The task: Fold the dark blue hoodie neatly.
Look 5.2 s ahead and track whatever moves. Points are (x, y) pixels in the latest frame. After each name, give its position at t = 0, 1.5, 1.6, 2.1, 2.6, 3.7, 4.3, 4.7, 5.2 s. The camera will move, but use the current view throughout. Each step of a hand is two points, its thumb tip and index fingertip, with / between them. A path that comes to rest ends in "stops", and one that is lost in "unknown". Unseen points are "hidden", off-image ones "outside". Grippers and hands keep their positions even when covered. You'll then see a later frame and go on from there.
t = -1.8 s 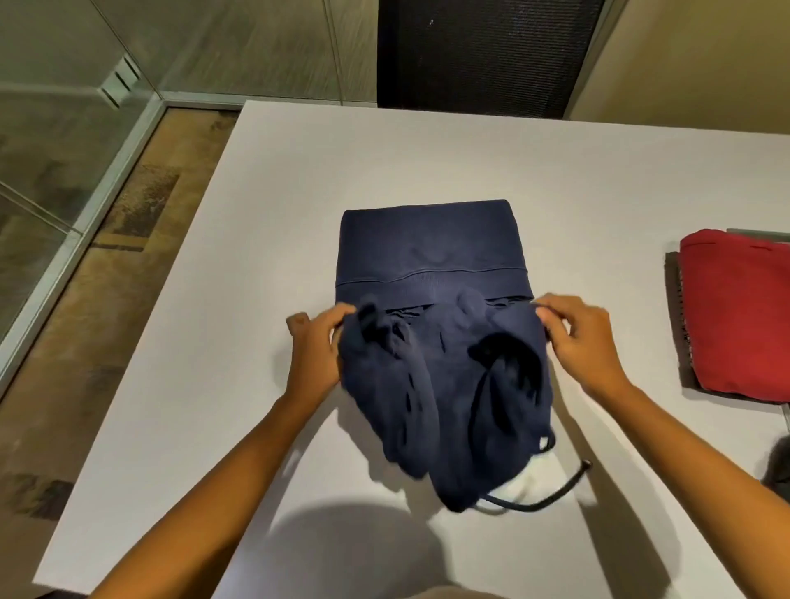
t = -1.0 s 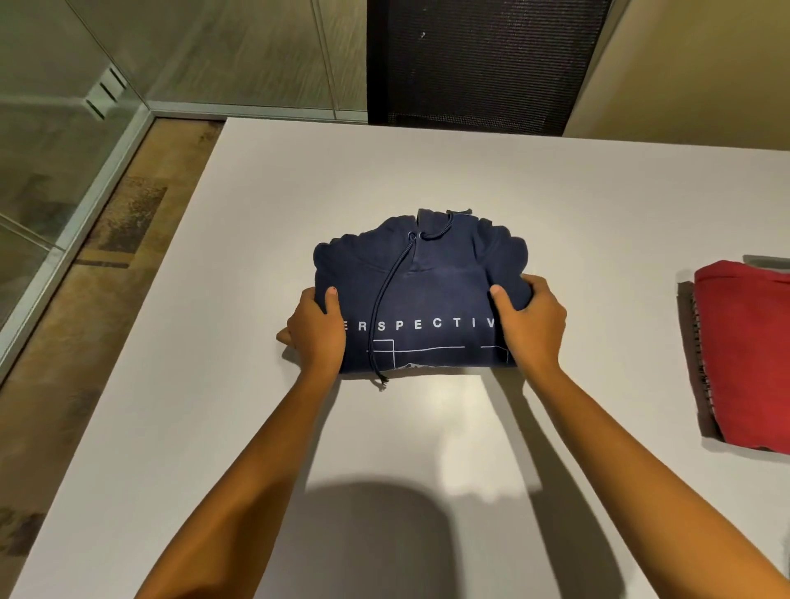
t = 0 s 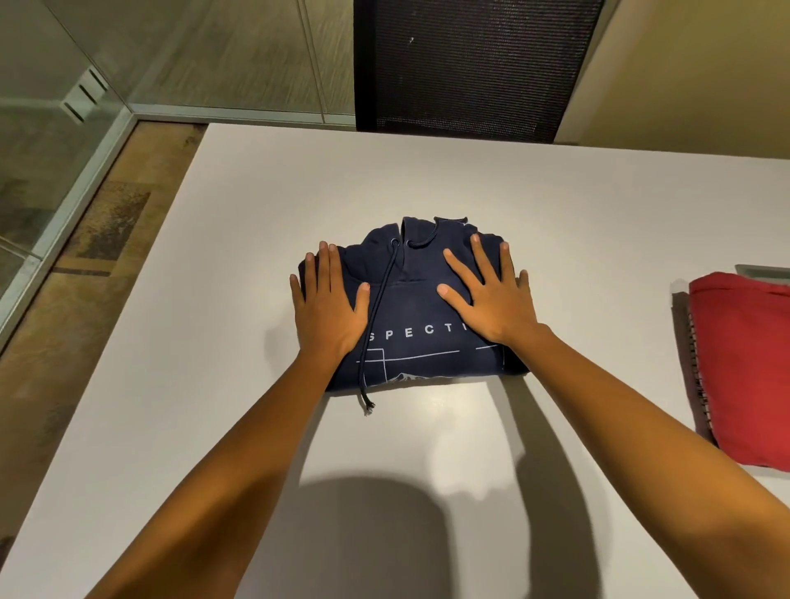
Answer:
dark blue hoodie: (413, 306) (448, 596) (451, 594) (453, 548) (456, 539) (455, 539) (469, 578) (476, 573) outside
left hand: (360, 284)/(329, 249) (316, 495)/(310, 470) (325, 483)/(318, 452) (373, 425)/(376, 408) (363, 398)/(370, 396) (365, 412)/(376, 391) (431, 558)/(420, 558) (441, 552)/outside (455, 502)/(473, 497)
right hand: (444, 290)/(452, 252) (554, 540)/(561, 527) (564, 542)/(560, 531) (588, 527)/(578, 533) (601, 509)/(587, 518) (537, 490)/(528, 454) (475, 582)/(477, 543) (470, 594)/(447, 585) (505, 524)/(488, 504)

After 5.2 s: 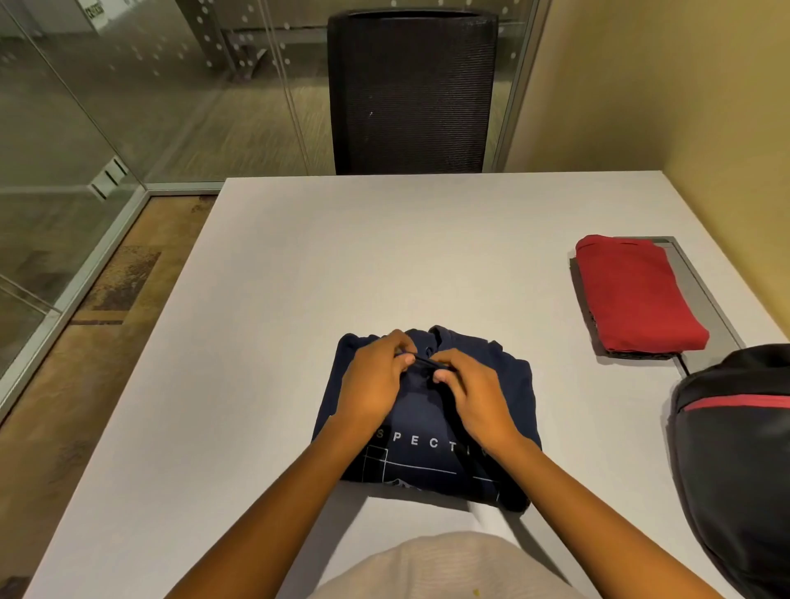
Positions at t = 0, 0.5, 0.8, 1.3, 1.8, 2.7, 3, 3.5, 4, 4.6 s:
folded red and striped clothes bundle: (637, 296) (637, 296) (637, 296) (635, 292) (630, 310) (591, 321) (558, 345) (554, 356) (557, 353) (504, 378)
left hand: (406, 351)/(418, 349) (421, 369)/(424, 340) (436, 380)/(436, 345) (435, 371)/(433, 336) (432, 365)/(432, 331) (482, 349)/(486, 328) (475, 353)/(480, 330) (477, 383)/(466, 364) (475, 383)/(468, 349) (469, 369)/(469, 302)
right hand: (442, 369)/(430, 359) (465, 392)/(459, 371) (541, 347)/(542, 326) (595, 328)/(624, 289) (618, 343)/(620, 331) (609, 331)/(615, 308) (536, 415)/(545, 371) (558, 343)/(588, 335) (555, 343)/(579, 330) (490, 374)/(490, 327)

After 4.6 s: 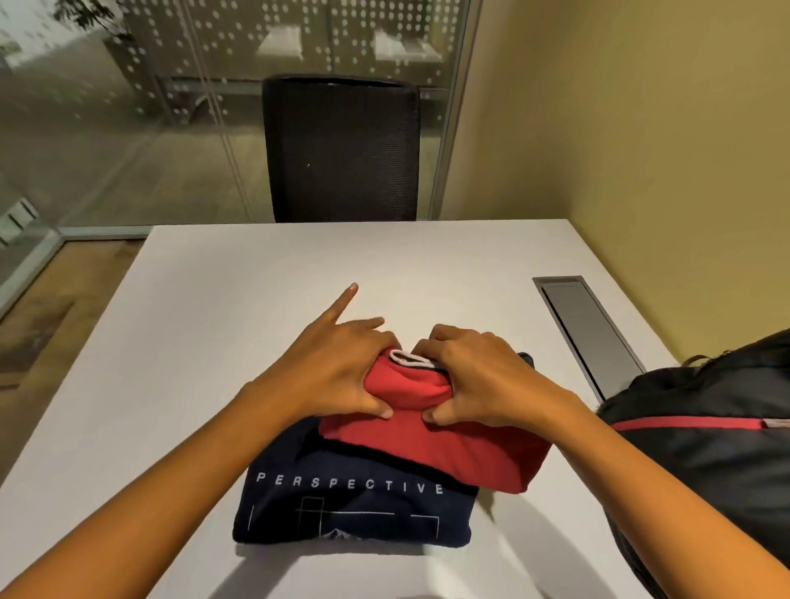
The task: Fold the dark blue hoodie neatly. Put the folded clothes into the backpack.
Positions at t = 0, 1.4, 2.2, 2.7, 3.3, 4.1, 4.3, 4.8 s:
folded red and striped clothes bundle: (432, 426) (377, 428) stops
black backpack with red stripe: (706, 463) (706, 463) (706, 463) (706, 463) (706, 463) outside outside outside
left hand: (398, 421)/(397, 352) (350, 438)/(339, 396) (366, 402)/(372, 375) (523, 429)/(545, 421) outside outside outside (762, 348)/(779, 357)
right hand: (419, 424)/(417, 376) (368, 448)/(368, 407) (432, 423)/(424, 401) (687, 521)/(678, 492) outside outside outside outside

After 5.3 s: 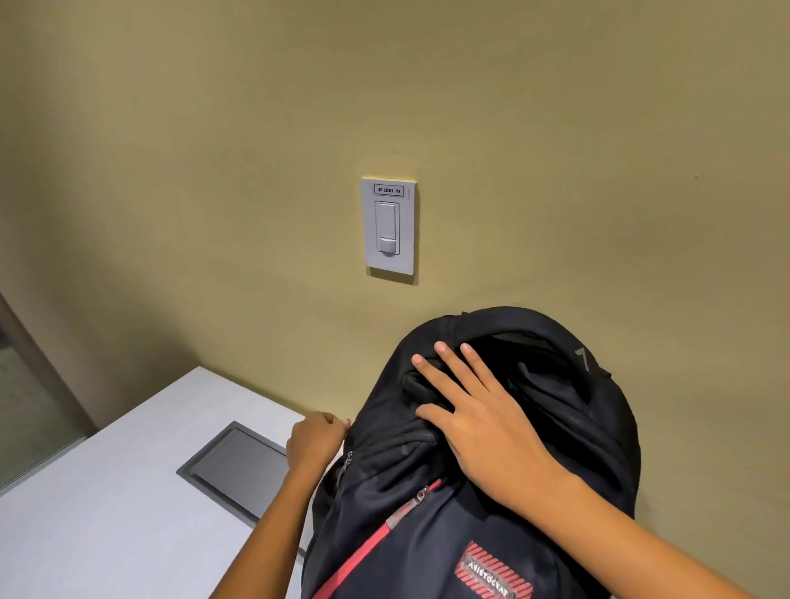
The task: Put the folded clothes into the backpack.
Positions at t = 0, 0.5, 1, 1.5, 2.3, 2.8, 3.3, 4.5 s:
black backpack with red stripe: (475, 469) (477, 458) (481, 462) (482, 472) (474, 510) (460, 522) (457, 516) outside
left hand: (342, 423)/(345, 440) (395, 313)/(398, 340) (388, 366)/(386, 365) (418, 364)/(422, 352) (441, 411)/(446, 414) (356, 564)/(360, 569) outside outside
right hand: (445, 417)/(427, 413) (398, 357)/(411, 325) (430, 337)/(434, 339) (555, 398)/(562, 397) (591, 554)/(601, 570) (594, 598)/outside (475, 568)/(480, 573) outside

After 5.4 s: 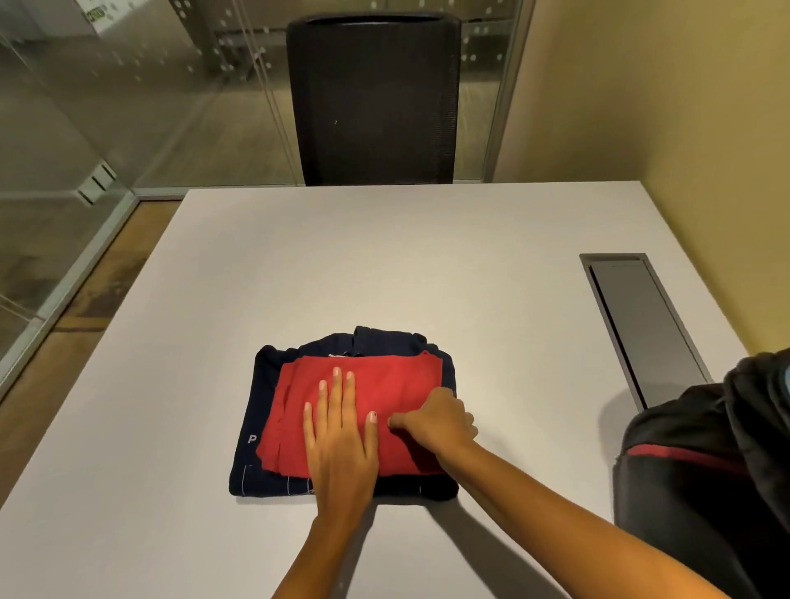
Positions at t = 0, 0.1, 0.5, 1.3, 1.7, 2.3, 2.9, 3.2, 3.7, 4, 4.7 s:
folded red and striped clothes bundle: (355, 416) (352, 417) (325, 430) (427, 357) outside outside outside outside outside outside outside
black backpack with red stripe: (710, 482) (710, 482) (710, 482) (710, 482) (710, 482) outside outside outside outside outside (761, 500)
left hand: (366, 411)/(345, 376) (359, 414)/(339, 380) (345, 423)/(325, 388) (403, 386)/(393, 331) (776, 465)/outside outside outside outside outside outside outside
right hand: (388, 420)/(434, 403) (382, 416)/(425, 385) (359, 425)/(378, 369) (457, 336)/(442, 256) unknown

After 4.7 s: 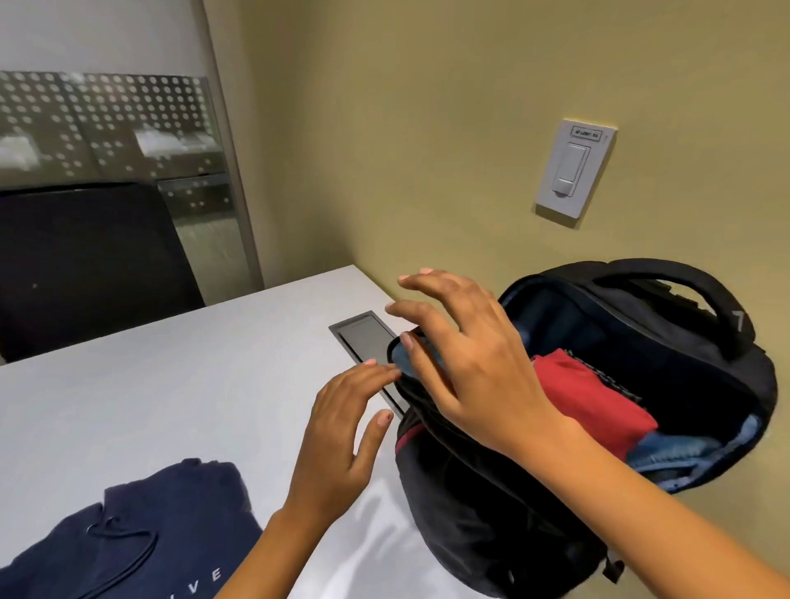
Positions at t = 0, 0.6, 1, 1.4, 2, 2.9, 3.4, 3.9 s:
dark blue hoodie: (142, 543) (142, 543) (142, 543) outside hidden (371, 108) (574, 196) (608, 319)
black backpack with red stripe: (574, 432) (574, 432) (574, 432) (574, 432) (574, 432) (574, 432) (577, 478) (568, 487)
left hand: (382, 405)/(392, 371) (143, 553)/(122, 524) (133, 595)/(107, 583) (135, 598)/(111, 589) (37, 585)/outside (358, 407)/(344, 335) (512, 443)/(525, 403) (455, 470)/(477, 459)
right hand: (404, 332)/(395, 308) (205, 577)/(182, 522) (186, 566)/(200, 532) (175, 566)/(221, 481) (64, 502)/(27, 439) outside (778, 105)/outside (709, 256)/(691, 181)

